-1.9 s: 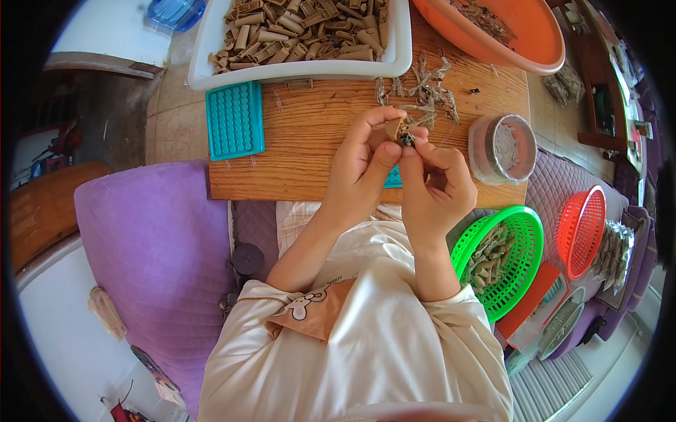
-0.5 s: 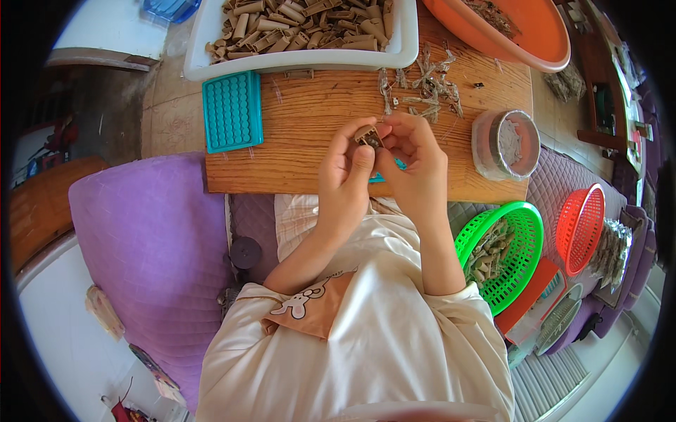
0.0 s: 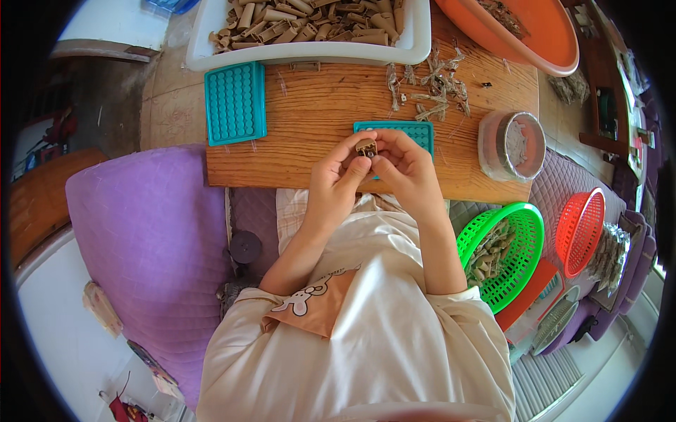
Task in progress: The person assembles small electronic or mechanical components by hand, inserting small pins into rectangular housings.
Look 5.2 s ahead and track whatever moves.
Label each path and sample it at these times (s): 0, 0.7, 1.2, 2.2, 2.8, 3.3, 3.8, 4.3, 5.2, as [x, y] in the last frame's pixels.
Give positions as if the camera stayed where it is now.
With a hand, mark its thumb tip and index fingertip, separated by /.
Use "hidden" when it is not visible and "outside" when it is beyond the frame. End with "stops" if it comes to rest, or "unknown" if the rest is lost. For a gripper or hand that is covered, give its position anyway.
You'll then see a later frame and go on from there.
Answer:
tan plastic housing half: [365, 149] [349, 166] [353, 180] [370, 190] [351, 184] [358, 184] [363, 186] [357, 186] [274, 169]
tan plastic housing cover: [304, 66] [304, 66] [304, 66] [304, 66] [304, 66] [304, 66] [304, 66] [304, 66] [335, 90]
small LED module with wire pins: [367, 151] [349, 155] [353, 167] [369, 182] [352, 179] [358, 176] [362, 180] [357, 184] [272, 157]
silver button battery: hidden hidden [359, 167] [373, 185] [354, 184] hidden hidden hidden [272, 160]
silver button battery: hidden hidden hidden hidden hidden [377, 171] [367, 186] hidden hidden
left hand: [366, 154]/[371, 135] [346, 158]/[352, 142] [355, 174]/[362, 159] [369, 188]/[377, 174] [350, 183]/[362, 173] [358, 184]/[367, 170] [365, 189]/[372, 172] [358, 193]/[363, 178] [270, 159]/[278, 146]
right hand: [375, 158]/[369, 135] [391, 165]/[386, 156] [370, 178]/[371, 169] [380, 185]/[383, 181] [390, 161]/[397, 149] [383, 172]/[389, 163] [377, 186]/[378, 182] [364, 186]/[355, 157] [310, 95]/[308, 79]

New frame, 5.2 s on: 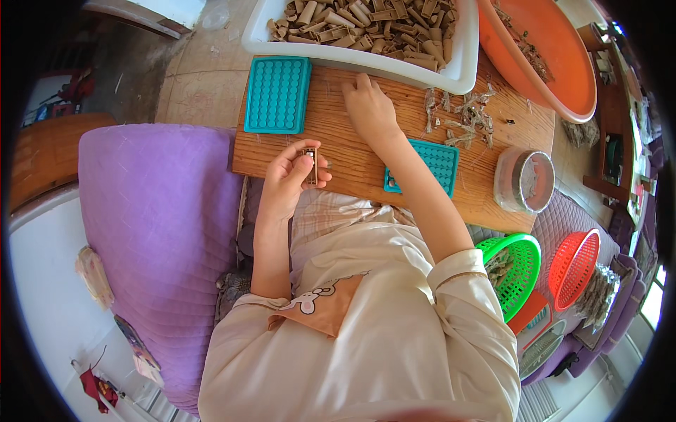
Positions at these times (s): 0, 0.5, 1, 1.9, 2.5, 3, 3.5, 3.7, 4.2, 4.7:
tan plastic housing half: [309, 166] [378, 167] [438, 175] [444, 180] [425, 159] [429, 169] [428, 170] [433, 174] [432, 176] [434, 193]
tan plastic housing cover: [388, 105] [412, 130] [455, 176] [450, 187] [430, 164] [435, 171] [433, 172] [438, 177] [439, 179] [441, 195]
small LED module with wire pins: [309, 154] [378, 157] [437, 164] hidden hidden hidden hidden hidden hidden hidden
silver button battery: [309, 157] [378, 160] hidden hidden hidden hidden hidden hidden hidden hidden
small clear plastic tab: hidden hidden hidden hidden hidden hidden hidden hidden [538, 176] [556, 175]
left hand: [309, 155]/[316, 144] [379, 163]/[384, 143] [432, 166]/[444, 150] [458, 199]/[457, 169] [422, 161]/[434, 147] [426, 163]/[446, 160] [424, 174]/[440, 164] [430, 178]/[445, 168] stops
right hand: [350, 103]/[351, 87] [422, 145]/[433, 137] [457, 190]/[466, 176] [430, 197]/[443, 188] [528, 183]/[533, 173] [522, 166]/[526, 161] [527, 166]/[527, 164] [523, 164]/[525, 159] [545, 176]/[541, 175] [553, 175]/[548, 172]

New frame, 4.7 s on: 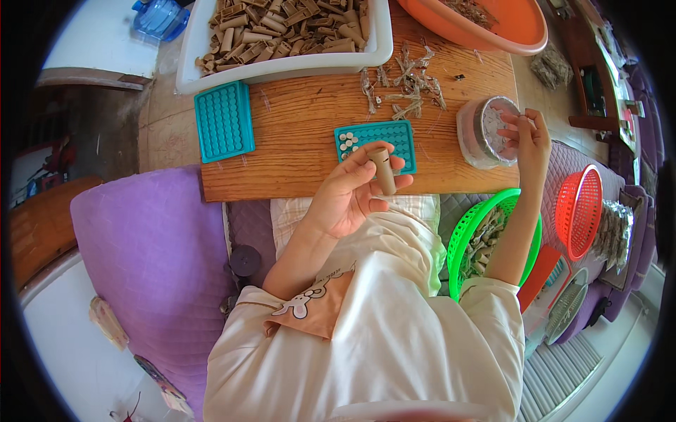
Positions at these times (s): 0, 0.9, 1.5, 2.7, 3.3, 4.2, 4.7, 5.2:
tan plastic housing half: [380, 171] [376, 172] [377, 177] [384, 173] [520, 177] hidden hidden hidden
tan plastic housing cover: [386, 171] [380, 172] [380, 178] [387, 174] [522, 177] hidden hidden hidden
small LED module with wire pins: hidden hidden hidden hidden hidden [441, 71] [415, 63] [436, 88]
small clear plastic tab: [523, 116] [380, 158] [388, 166] [394, 160] hidden hidden hidden hidden
left hand: [366, 159]/[387, 145] [363, 157]/[383, 144] [368, 164]/[386, 153] [377, 159]/[395, 153] [430, 139]/[436, 126] [442, 77]/[441, 69] [420, 69]/[413, 64] [437, 98]/[430, 88]
right hand: [520, 117]/[513, 116] [397, 163]/[388, 150] [401, 174]/[401, 169] [402, 160]/[402, 155] [532, 186]/[535, 171] [514, 175]/[515, 169] [479, 158]/[479, 153] [471, 137]/[478, 125]

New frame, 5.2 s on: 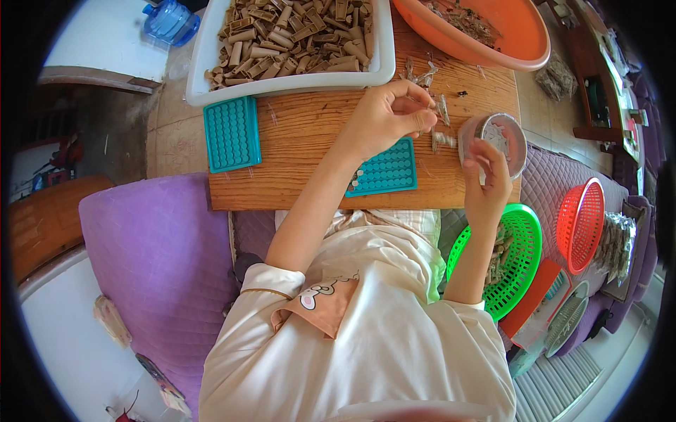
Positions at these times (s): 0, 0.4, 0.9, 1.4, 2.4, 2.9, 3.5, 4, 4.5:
large white bin of housings: [293, 34] [293, 34] [282, 30] [284, 45] [288, 72] stops
stack of empty teal trays: [232, 134] [232, 134] [232, 134] [218, 156] [229, 155] stops
tan plastic housing half: hidden hidden hidden hidden [366, 147] [381, 166] [360, 167] [348, 168] [310, 177]
small LED module with wire pins: [435, 109] [427, 141] [442, 147] [437, 153] [389, 159] [386, 173] [353, 159] [344, 164] [306, 169]
left hand: [435, 118]/[430, 108] [423, 148]/[418, 131] [301, 86]/[281, 74] [292, 104]/[280, 99] [361, 140]/[383, 126] [384, 185]/[388, 148] [351, 162]/[362, 141] [343, 168]/[350, 148] [306, 173]/[305, 152]
right hand: [469, 156]/[477, 143] [430, 147]/[432, 132] [443, 154]/[449, 140] [438, 160]/[441, 149] [394, 168]/[401, 161] [392, 185]/[396, 177] [383, 188]/[391, 163] [367, 180]/[369, 150] [373, 163]/[372, 145]

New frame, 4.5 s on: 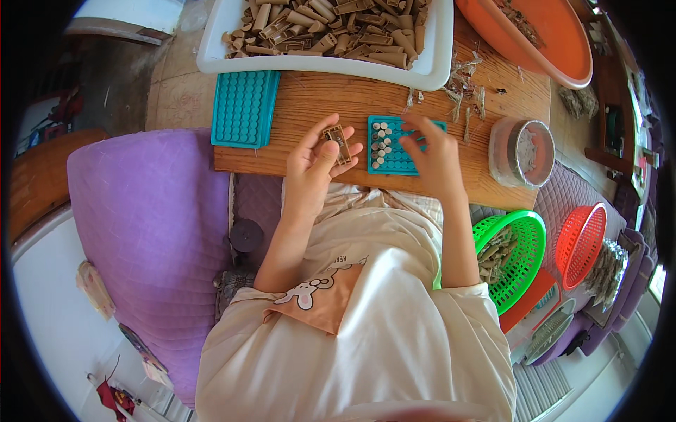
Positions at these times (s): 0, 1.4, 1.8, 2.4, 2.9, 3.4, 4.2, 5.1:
tan plastic housing half: [336, 146] [356, 171] [371, 171] [357, 172] [369, 174] [364, 179] [351, 148] [391, 156]
tan plastic housing cover: hidden hidden hidden hidden hidden hidden [432, 49] [402, 158]
small LED module with wire pins: [333, 136] [356, 162] [370, 164] [358, 163] [369, 168] [363, 173] [348, 136] hidden
silver button battery: hidden hidden [373, 165] [358, 167] hidden hidden [351, 145] hidden
silver button battery: hidden hidden hidden [383, 133] [372, 171] [364, 159] [350, 139] hidden
left hand: [334, 140]/[334, 117] [356, 167]/[363, 154] [372, 171]/[379, 156] [357, 167]/[365, 154] [372, 177]/[378, 163] [362, 179]/[373, 166] [337, 140]/[349, 121] [398, 175]/[391, 132]
right hand: [404, 142]/[406, 122] [393, 127]/[388, 117] [382, 166]/[383, 162] [394, 142]/[394, 135] [381, 176]/[384, 169] [377, 144]/[376, 129] [448, 51]/[441, 44] [406, 173]/[411, 157]

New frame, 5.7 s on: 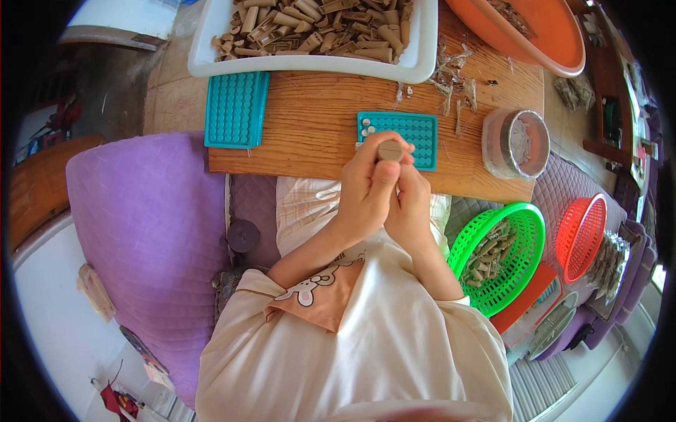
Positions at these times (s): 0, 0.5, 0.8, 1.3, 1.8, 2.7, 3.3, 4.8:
tan plastic housing half: [389, 149] [366, 143] [386, 149] [401, 162] [409, 179] [412, 185] [414, 188] hidden
tan plastic housing cover: [392, 154] [370, 144] [391, 150] [405, 162] [412, 179] [415, 187] [418, 191] hidden
small clear plastic tab: hidden hidden hidden [440, 154] [422, 169] [427, 181] hidden hidden
left hand: [394, 160]/[401, 146] [354, 129]/[384, 124] [374, 141]/[392, 128] [383, 141]/[411, 143] [397, 157]/[419, 157] [412, 170]/[423, 166] [414, 174]/[425, 169] [486, 123]/[484, 103]
right hand: [379, 175]/[385, 157] [524, 137]/[526, 132] [517, 136]/[519, 132] [449, 150]/[449, 144] [438, 172]/[438, 169] [436, 185]/[439, 182] [434, 186]/[440, 181] [508, 214]/[528, 192]

